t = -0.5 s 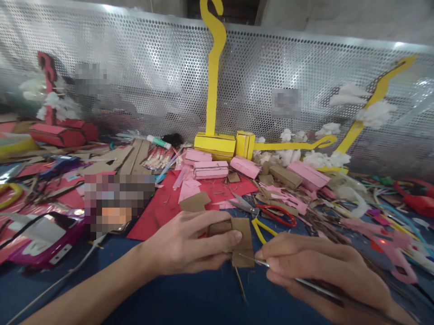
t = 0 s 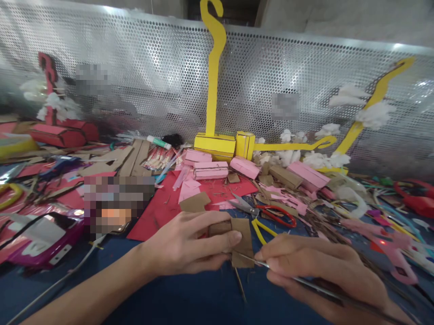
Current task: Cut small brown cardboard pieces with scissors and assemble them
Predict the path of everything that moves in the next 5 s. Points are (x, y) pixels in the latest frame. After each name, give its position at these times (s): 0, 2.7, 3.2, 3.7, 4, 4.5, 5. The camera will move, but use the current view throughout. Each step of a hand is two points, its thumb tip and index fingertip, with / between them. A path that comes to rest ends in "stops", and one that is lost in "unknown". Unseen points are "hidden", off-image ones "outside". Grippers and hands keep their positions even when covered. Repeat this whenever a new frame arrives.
thin metal craft knife: (307, 283) hidden hidden (302, 290) (301, 289) (300, 290) (322, 280)
small flat brown cardboard piece: (243, 243) (243, 248) (240, 245) (240, 245) (241, 246) (241, 248) (238, 224)
small open brown cardboard box: (219, 231) (220, 237) (218, 234) (219, 234) (219, 234) (219, 236) (209, 218)
left hand: (223, 249)/(235, 238) (223, 255)/(236, 245) (221, 250)/(234, 243) (221, 250)/(234, 241) (221, 250)/(234, 242) (222, 251)/(235, 243) (222, 237)/(232, 223)

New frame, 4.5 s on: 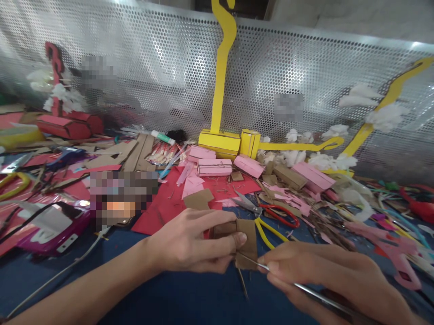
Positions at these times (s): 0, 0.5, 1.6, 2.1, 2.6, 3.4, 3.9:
scissors with yellow and red handles: (265, 218) (265, 218) (269, 222) (271, 211) (278, 216) (260, 235) (260, 235)
thin metal craft knife: (305, 289) (331, 284) (257, 240) stops
small flat brown cardboard piece: (247, 245) (244, 221) (234, 198) (226, 201) (224, 198) (232, 201) (231, 201)
small open brown cardboard box: (223, 232) (213, 214) (172, 195) stops
left hand: (227, 247)/(241, 240) (227, 234)/(238, 220) (235, 200)/(229, 194) (231, 204)/(226, 197) (229, 200)/(228, 202) (236, 208)/(236, 210) (236, 206)/(235, 212)
right hand: (277, 278)/(267, 283) (267, 237)/(258, 238) (278, 219)/(268, 206) (283, 220)/(277, 207) (268, 228)/(268, 209) (254, 248)/(259, 224) (256, 250)/(259, 222)

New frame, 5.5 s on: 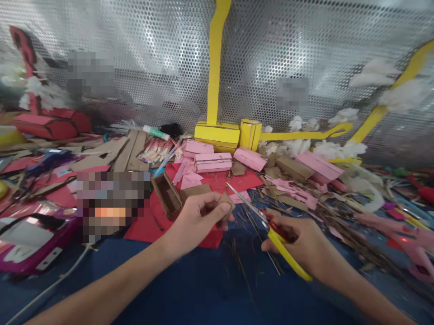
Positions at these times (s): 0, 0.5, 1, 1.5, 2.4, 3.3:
scissors with yellow and red handles: (273, 232) (277, 202) (281, 201) (268, 211) (296, 207) (289, 211)
small flat brown cardboard piece: (226, 202) (239, 196) (242, 202) (236, 190) (258, 212) (230, 216)
left hand: (234, 204)/(230, 219) (253, 198)/(242, 203) (248, 202)/(239, 200) (238, 192)/(233, 187) (254, 210)/(257, 205) (245, 214)/(244, 213)
right hand: (259, 244)/(276, 243) (262, 214)/(276, 204) (266, 209)/(279, 204) (257, 223)/(268, 210) (301, 203)/(271, 215) (293, 205)/(262, 221)

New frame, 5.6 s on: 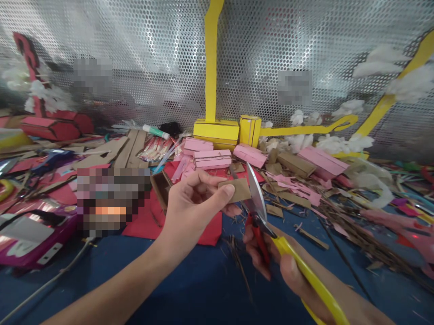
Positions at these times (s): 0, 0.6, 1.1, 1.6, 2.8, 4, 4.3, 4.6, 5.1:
scissors with yellow and red handles: hidden (272, 237) (272, 237) (269, 239) (266, 236) (275, 198) (280, 203) stops
small flat brown cardboard piece: (235, 190) (233, 189) (234, 191) (232, 191) (233, 190) (231, 186) (251, 208) (266, 213) (275, 197)
small open brown cardboard box: (161, 189) (161, 189) (161, 189) (161, 189) (161, 189) (161, 189) (161, 189) (161, 189) (220, 207)
left hand: (237, 186)/(220, 190) (234, 183)/(220, 188) (236, 184)/(221, 190) (234, 183)/(224, 187) (230, 184)/(217, 190) (236, 190)/(232, 184) (253, 215)/(244, 208) (201, 212)/(220, 187) (210, 208)/(230, 196)

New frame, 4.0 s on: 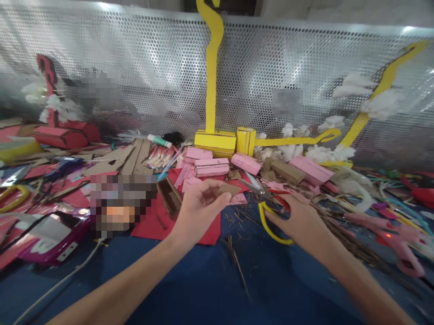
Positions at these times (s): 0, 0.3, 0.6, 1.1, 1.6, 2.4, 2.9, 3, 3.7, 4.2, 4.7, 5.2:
small flat brown cardboard piece: (229, 190) (246, 209) (259, 213) (266, 199) (271, 210) (267, 212) (266, 217) (266, 217) (265, 218) (278, 204) (272, 208) (263, 224)
small open brown cardboard box: (170, 198) (170, 198) (170, 198) (216, 207) (248, 211) (245, 214) (245, 217) (245, 217) (246, 216) (240, 197) (239, 218) (241, 229)
left hand: (233, 193)/(230, 188) (248, 215)/(240, 209) (203, 213)/(219, 191) (210, 210)/(228, 200) (250, 224)/(254, 196) (247, 225)/(253, 198) (246, 230)/(255, 202) (246, 230)/(255, 202) (248, 228)/(256, 202) (246, 206)/(236, 179) (231, 192)/(242, 201) (240, 200)/(248, 209)
right hand: (268, 206)/(272, 197) (253, 216)/(248, 211) (262, 212)/(256, 220) (271, 198)/(265, 206) (275, 205)/(267, 214) (270, 209)/(267, 217) (270, 212)/(272, 228) (270, 213)/(272, 229) (269, 214)/(270, 229) (282, 201)/(279, 215) (280, 209)/(272, 217) (270, 222)/(271, 241)

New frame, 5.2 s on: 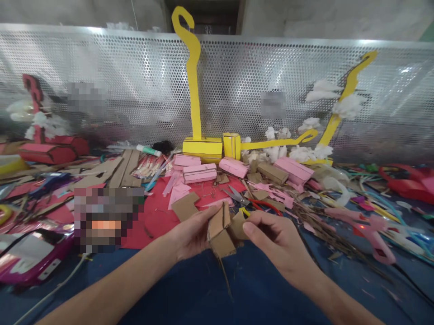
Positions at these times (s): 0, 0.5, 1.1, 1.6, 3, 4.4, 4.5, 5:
small flat brown cardboard piece: (239, 226) (234, 230) (257, 203) (246, 214) (237, 210) (233, 213) stops
small open brown cardboard box: (222, 232) (220, 231) (221, 202) (227, 216) (219, 214) stops
left hand: (222, 204)/(231, 212) (221, 205)/(233, 215) (229, 214)/(223, 191) (229, 226)/(232, 201) (228, 227)/(227, 200) (231, 231)/(230, 201) stops
right hand: (244, 223)/(248, 241) (239, 226)/(243, 245) (261, 202)/(263, 216) (249, 212)/(256, 231) (241, 208)/(247, 222) (235, 212)/(241, 228) stops

